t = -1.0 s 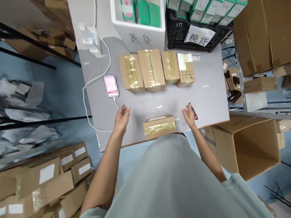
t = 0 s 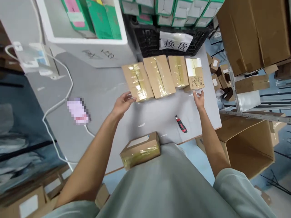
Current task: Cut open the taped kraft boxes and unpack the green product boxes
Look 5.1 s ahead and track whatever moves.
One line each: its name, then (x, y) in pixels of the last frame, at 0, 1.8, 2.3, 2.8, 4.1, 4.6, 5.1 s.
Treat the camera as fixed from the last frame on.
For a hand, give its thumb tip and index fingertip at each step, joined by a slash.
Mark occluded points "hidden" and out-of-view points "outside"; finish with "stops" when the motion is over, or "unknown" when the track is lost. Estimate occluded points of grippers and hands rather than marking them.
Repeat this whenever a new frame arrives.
taped kraft box: (140, 151) (143, 150) (143, 149) (143, 150) (153, 146) (152, 149) (152, 150)
taped kraft box: (138, 82) (142, 105) stops
large taped kraft box: (159, 76) (159, 102) stops
small taped kraft box: (178, 71) (173, 111) stops
kraft box with handwriting and label: (195, 73) (191, 90) stops
red and black utility knife: (181, 125) (132, 159) (149, 152) (165, 145) (167, 150) (163, 158) (146, 163)
left hand: (138, 98)/(133, 93) (135, 168)/(127, 144) (138, 168)/(127, 143) (139, 168)/(129, 143) (150, 160)/(145, 141) (135, 153)/(137, 147) (139, 155)/(138, 149)
right hand: (190, 94)/(198, 91) (128, 164)/(134, 154) unknown

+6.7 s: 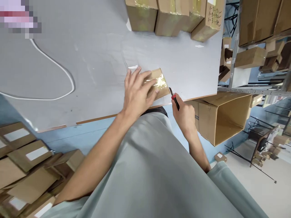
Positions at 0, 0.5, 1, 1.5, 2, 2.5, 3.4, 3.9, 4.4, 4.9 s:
taped kraft box: (151, 85) (149, 83) (151, 85) (152, 84) (140, 90) (129, 95) (146, 92) (145, 92) (146, 91) (149, 93)
red and black utility knife: (175, 100) (168, 87) (168, 86) (170, 87) (168, 103) (162, 95) (136, 98) (136, 97) (153, 91) (181, 87)
left hand: (158, 91)/(158, 82) (166, 97)/(163, 82) (166, 95)/(164, 82) (168, 94)/(166, 81) (155, 104)/(146, 88) (128, 113)/(113, 95) (135, 106)/(125, 89) (135, 105)/(125, 89) (136, 104)/(128, 87) (135, 104)/(129, 88)
right hand: (174, 101)/(174, 95) (167, 88)/(168, 81) (164, 89)/(168, 86) (171, 92)/(171, 91) (166, 106)/(163, 104) (156, 86)/(157, 93) (136, 100)/(139, 96) (138, 99)/(139, 95) (151, 95)/(153, 93) (185, 87)/(182, 88)

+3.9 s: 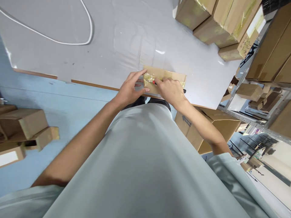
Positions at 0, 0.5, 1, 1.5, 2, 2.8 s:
taped kraft box: (164, 82) (165, 82) (166, 84) (155, 84) (165, 82) (167, 82)
red and black utility knife: (155, 82) (172, 85) (195, 92) (180, 97) (186, 87) (191, 87)
left hand: (149, 90)/(147, 70) (150, 89)/(151, 70) (150, 88)/(151, 71) (136, 85)/(132, 67) unknown
right hand: (158, 85)/(157, 82) (169, 87)/(170, 86) (199, 94)/(195, 93) (182, 87)/(179, 93) (185, 84)/(180, 86) (182, 85)/(183, 82)

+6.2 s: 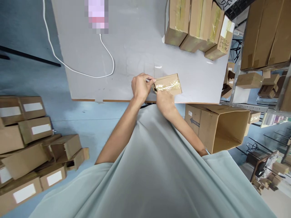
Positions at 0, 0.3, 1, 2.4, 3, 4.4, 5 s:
taped kraft box: (167, 85) (167, 87) (166, 83) (166, 85) (167, 85) (156, 85) (161, 82)
red and black utility knife: (156, 91) (157, 95) (185, 89) (181, 85) (183, 92) (187, 95) (187, 95)
left hand: (155, 80)/(155, 82) (155, 79)/(155, 81) (181, 95)/(180, 83) (179, 91)/(178, 82) (179, 93)/(179, 83) (150, 88)/(144, 82) (148, 80)/(147, 77)
right hand: (158, 97)/(157, 96) (159, 102)/(157, 101) (184, 89)/(181, 88) (183, 87)/(180, 89) (182, 93)/(182, 92) (171, 85)/(169, 86) (177, 85)/(177, 83)

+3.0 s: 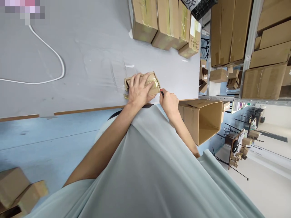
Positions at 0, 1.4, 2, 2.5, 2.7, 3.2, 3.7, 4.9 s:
taped kraft box: (143, 86) (132, 86) (137, 82) (139, 84) (138, 83) (138, 87) (140, 88) (140, 88)
red and black utility knife: (162, 92) (168, 94) stops
left hand: (158, 93)/(156, 83) (123, 92)/(113, 84) (118, 82)/(117, 79) unknown
right hand: (161, 93)/(161, 91) (148, 85)/(146, 87) (154, 85)/(155, 83) (155, 85)/(152, 84) (155, 89)/(153, 82) (145, 91)/(149, 81) (161, 93)/(158, 82) (151, 92)/(144, 88)

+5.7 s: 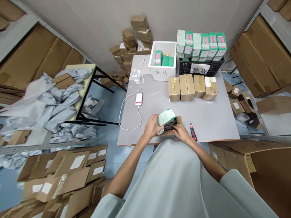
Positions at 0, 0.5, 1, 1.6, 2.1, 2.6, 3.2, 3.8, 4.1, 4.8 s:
taped kraft box: (168, 128) (158, 126) stops
green product box with pink picture: (166, 118) (157, 119) (167, 118) (177, 122) (171, 115) (174, 116) (173, 116) (176, 119) (174, 119) (174, 122)
left hand: (162, 125)/(161, 116) (155, 118)/(147, 107) (146, 122)/(150, 119) (161, 126)/(169, 123) (171, 127)/(162, 120) (173, 132)/(165, 123) (175, 132)/(168, 124) (163, 128)/(163, 130) (171, 133)/(169, 125) (171, 134)/(169, 126)
right hand: (174, 129)/(171, 126) (170, 130)/(169, 123) (186, 115)/(185, 110) (190, 109)/(187, 102) (171, 122)/(174, 111) (175, 121)/(182, 111) stops

